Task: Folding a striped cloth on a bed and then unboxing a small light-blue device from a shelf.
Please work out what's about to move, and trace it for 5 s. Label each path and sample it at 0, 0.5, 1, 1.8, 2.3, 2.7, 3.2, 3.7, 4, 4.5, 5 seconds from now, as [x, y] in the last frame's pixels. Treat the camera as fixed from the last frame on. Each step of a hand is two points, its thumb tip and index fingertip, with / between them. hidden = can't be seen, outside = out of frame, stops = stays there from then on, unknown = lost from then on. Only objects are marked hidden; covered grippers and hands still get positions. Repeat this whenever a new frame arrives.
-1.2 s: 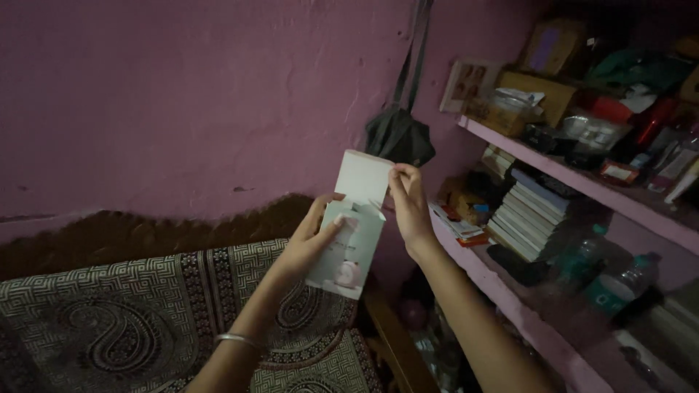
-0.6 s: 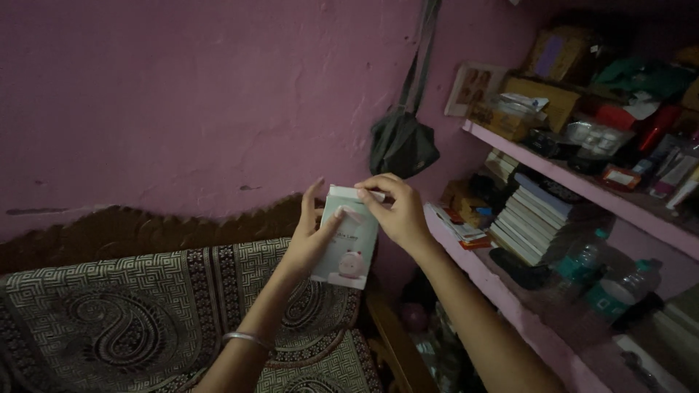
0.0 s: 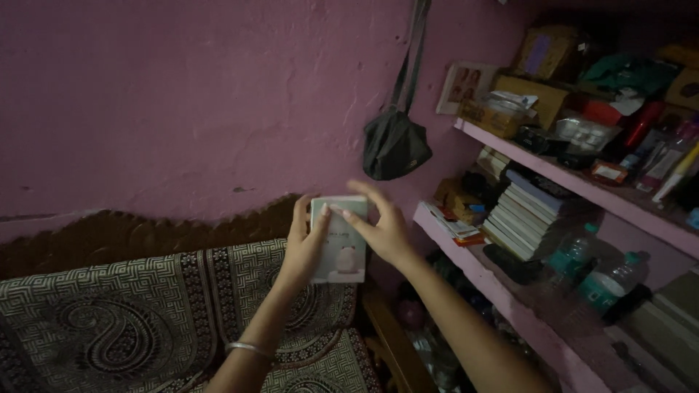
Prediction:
small mint-green product box: [339, 240] [354, 241] [362, 239] [402, 237] [650, 271] outside outside outside outside outside hidden
left hand: [327, 209]/[314, 195] [342, 212]/[327, 195] [348, 211]/[322, 188] [399, 234]/[364, 205] [637, 271]/[586, 218] outside outside outside outside [680, 353]/[672, 311] [477, 260]/[463, 219]
right hand: [345, 213]/[350, 188] [368, 217]/[380, 193] [364, 254]/[381, 219] [499, 227]/[505, 210] [624, 291]/[671, 245] outside outside outside outside outside [521, 255]/[538, 225]

